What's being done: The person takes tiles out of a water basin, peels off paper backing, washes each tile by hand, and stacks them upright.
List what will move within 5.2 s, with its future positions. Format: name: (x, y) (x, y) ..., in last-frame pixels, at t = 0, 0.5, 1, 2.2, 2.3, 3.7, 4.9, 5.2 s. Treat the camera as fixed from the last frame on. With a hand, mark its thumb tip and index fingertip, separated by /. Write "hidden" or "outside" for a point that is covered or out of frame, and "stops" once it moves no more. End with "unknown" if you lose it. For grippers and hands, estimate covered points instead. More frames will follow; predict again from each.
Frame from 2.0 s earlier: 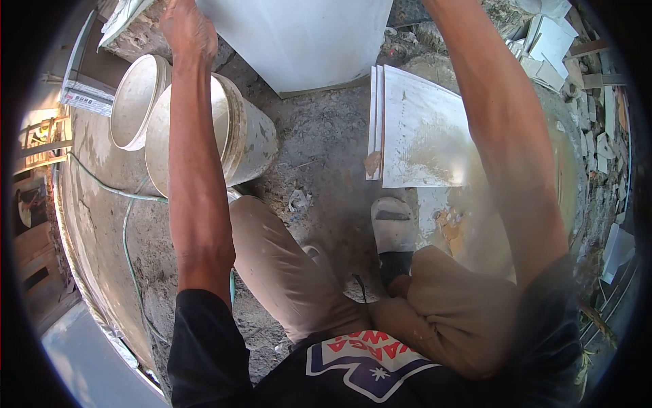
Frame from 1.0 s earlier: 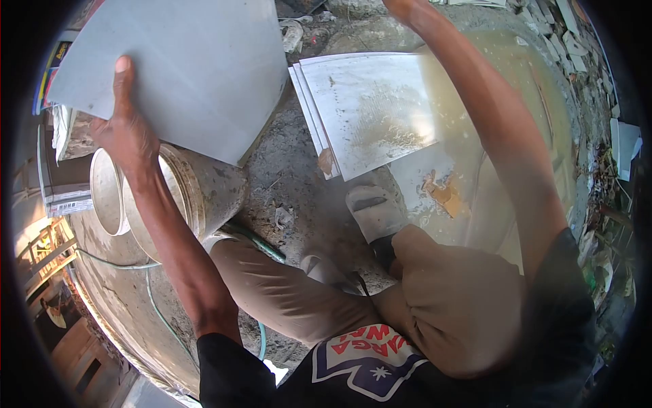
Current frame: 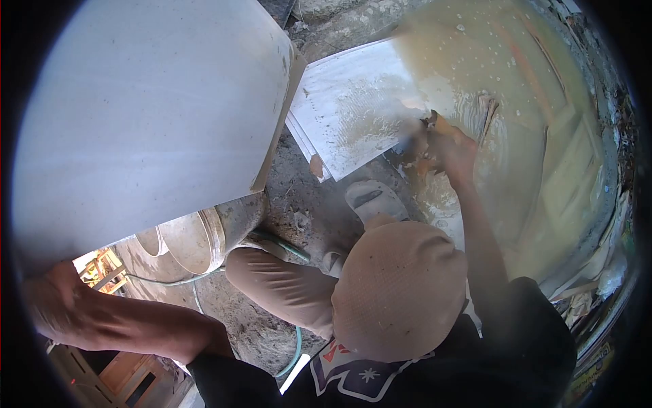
large white ceramic tile: (163, 122) (213, 65) (211, 70) (214, 86) (212, 87) (199, 85) (118, 177) (149, 167)
wet brown paper backing: (433, 138) (381, 96) (309, 72) (342, 122) (343, 124) (359, 95) (396, 118) (396, 118)
right hand: (439, 139)/(432, 130) (376, 106)/(375, 97) (299, 92)/(309, 70) (324, 150)/(327, 126) (331, 145)/(334, 123) (332, 85)/(337, 67) (211, 51)/(229, 18) (130, 80)/(153, 63)

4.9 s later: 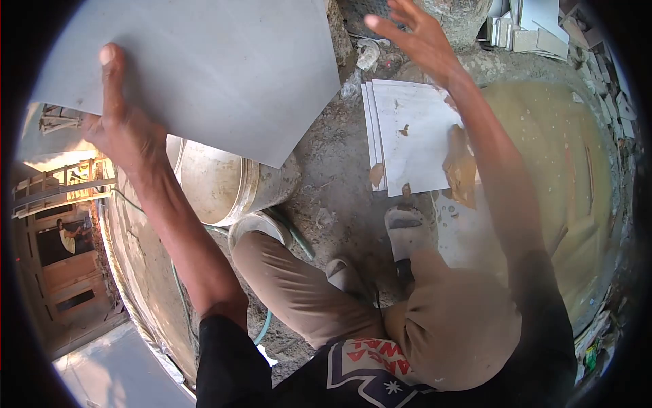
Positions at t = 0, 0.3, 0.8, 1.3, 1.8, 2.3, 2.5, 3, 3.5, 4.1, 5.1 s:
large white ceramic tile: (219, 66) (247, 79) (286, 66) (279, 64) (275, 69) (276, 63) (276, 59) (278, 71) (273, 66) (267, 53) (267, 53)
left hand: (113, 48)/(120, 50) (171, 69)/(178, 70) (236, 68)/(241, 72) (195, 61)/(213, 49) (182, 49)/(205, 40) (190, 47)/(210, 37) (179, 55)/(198, 40) (181, 51)/(190, 53) (158, 58)/(169, 47) (194, 75)/(199, 75) (416, 127)/(416, 105)
right hand: (379, 23)/(393, 5) outside (513, 130)/(498, 127) (477, 79)/(457, 76) (465, 71)/(451, 70) (467, 51)/(444, 51) outside (498, 128)/(488, 126) (501, 159)/(493, 156) (488, 167)/(482, 168) (508, 150)/(498, 145)

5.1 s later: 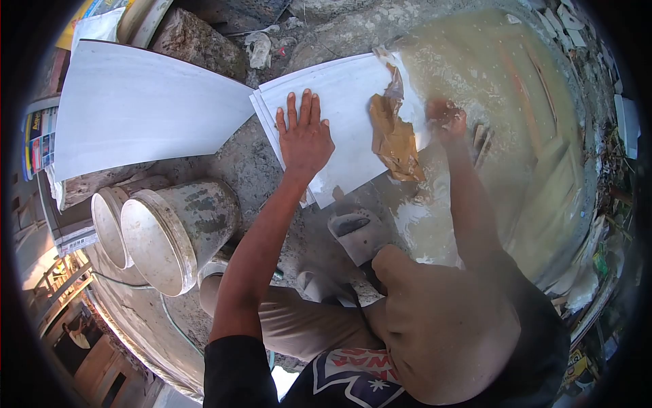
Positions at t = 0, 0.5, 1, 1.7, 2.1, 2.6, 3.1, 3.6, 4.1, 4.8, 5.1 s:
large white ceramic tile: (351, 122) (351, 122) (351, 122) (351, 122) (351, 122) (354, 115) (379, 112) (383, 98) (380, 101) (389, 97) (388, 92)
wet brown paper backing: (394, 138) (391, 122) (351, 113) (448, 181) (453, 186) hidden hidden hidden hidden hidden hidden
left hand: (325, 121)/(317, 96) (289, 119)/(269, 99) (292, 148)/(282, 139) (292, 142)/(282, 136) (319, 116)/(311, 108) (284, 162)/(282, 162) (309, 116)/(334, 100) (308, 100)/(340, 87) (315, 94)/(345, 84) (321, 82)/(359, 73) (318, 83)/(352, 72)
right hand: (447, 102)/(433, 100) (372, 139)/(375, 116) (312, 125)/(304, 100) (406, 164)/(409, 161) (383, 166)/(377, 170) (398, 155)/(385, 162) (441, 167)/(429, 171) (390, 154)/(373, 134) (442, 118)/(450, 112) (401, 62)/(401, 47) (467, 83)/(459, 79)

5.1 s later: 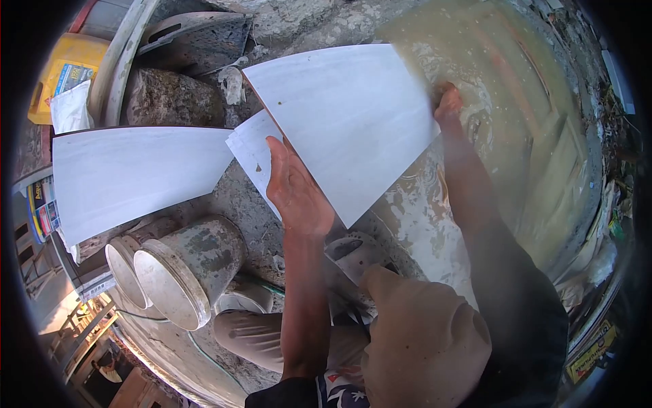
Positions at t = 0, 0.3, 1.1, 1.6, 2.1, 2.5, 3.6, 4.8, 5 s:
large white ceramic tile: (346, 120) (345, 126) (315, 158) (288, 191) (290, 181) (287, 183) (253, 198) (143, 224) (133, 227)
left hand: (259, 143)/(300, 112) (259, 140)/(302, 108) (284, 198)/(283, 188) (227, 260)/(224, 246) (224, 256)/(222, 242) (220, 253)/(219, 242) (170, 311)/(181, 288) unknown
right hand: (444, 78)/(436, 75) (315, 66)/(301, 55) (378, 106)/(380, 84) (324, 109)/(327, 83) (363, 111)/(376, 94) (405, 131)/(410, 121) (236, 70)/(265, 71) unknown

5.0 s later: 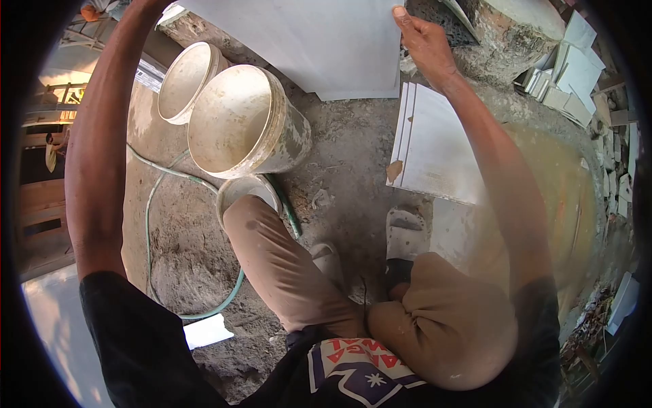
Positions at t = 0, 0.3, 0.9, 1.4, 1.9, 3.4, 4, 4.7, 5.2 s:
large white ceramic tile: (316, 41) (319, 39) (323, 17) (352, 31) stops
large white ceramic tile: (446, 145) (446, 145) (446, 145) (446, 145) (446, 145) (446, 145) (444, 157) (441, 158) (449, 160)
left hand: outside outside outside (420, 148)/(423, 131) (418, 131)/(419, 122) (432, 141)/(429, 114) (423, 111)/(422, 94) (422, 116)/(420, 91) (419, 156)/(410, 141)
right hand: (394, 16)/(394, 37) (378, 24)/(399, 52) (437, 63)/(434, 76) (495, 206)/(494, 210) (436, 141)/(447, 127) (448, 154)/(457, 139) (471, 193)/(486, 198) (473, 196)/(461, 198) (479, 196)/(468, 199)

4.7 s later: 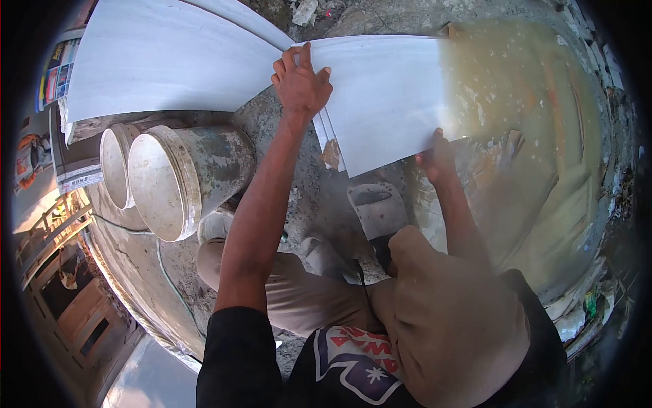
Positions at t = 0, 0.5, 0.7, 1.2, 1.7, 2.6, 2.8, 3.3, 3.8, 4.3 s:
large white ceramic tile: (382, 100) (391, 100) (401, 98) (395, 99) (335, 117) (337, 112) (326, 110) (308, 93) (322, 94) (325, 90)
left hand: (326, 72)/(308, 46) (337, 127)/(321, 113) (341, 122)/(331, 119) (334, 116)/(337, 115) (240, 176)/(246, 167) (230, 160)/(236, 155) (228, 158)/(236, 152) (194, 115)/(233, 114) (172, 119)/(237, 101) (254, 124)/(267, 119)
right hand: (440, 128)/(426, 135) (446, 127)/(435, 134) (456, 125)/(441, 132) (438, 144)/(437, 164) (398, 57)/(413, 41) (373, 62)/(382, 38) (454, 81)/(460, 81) (337, 40)/(329, 30) (281, 16)/outside outside/(333, 15)

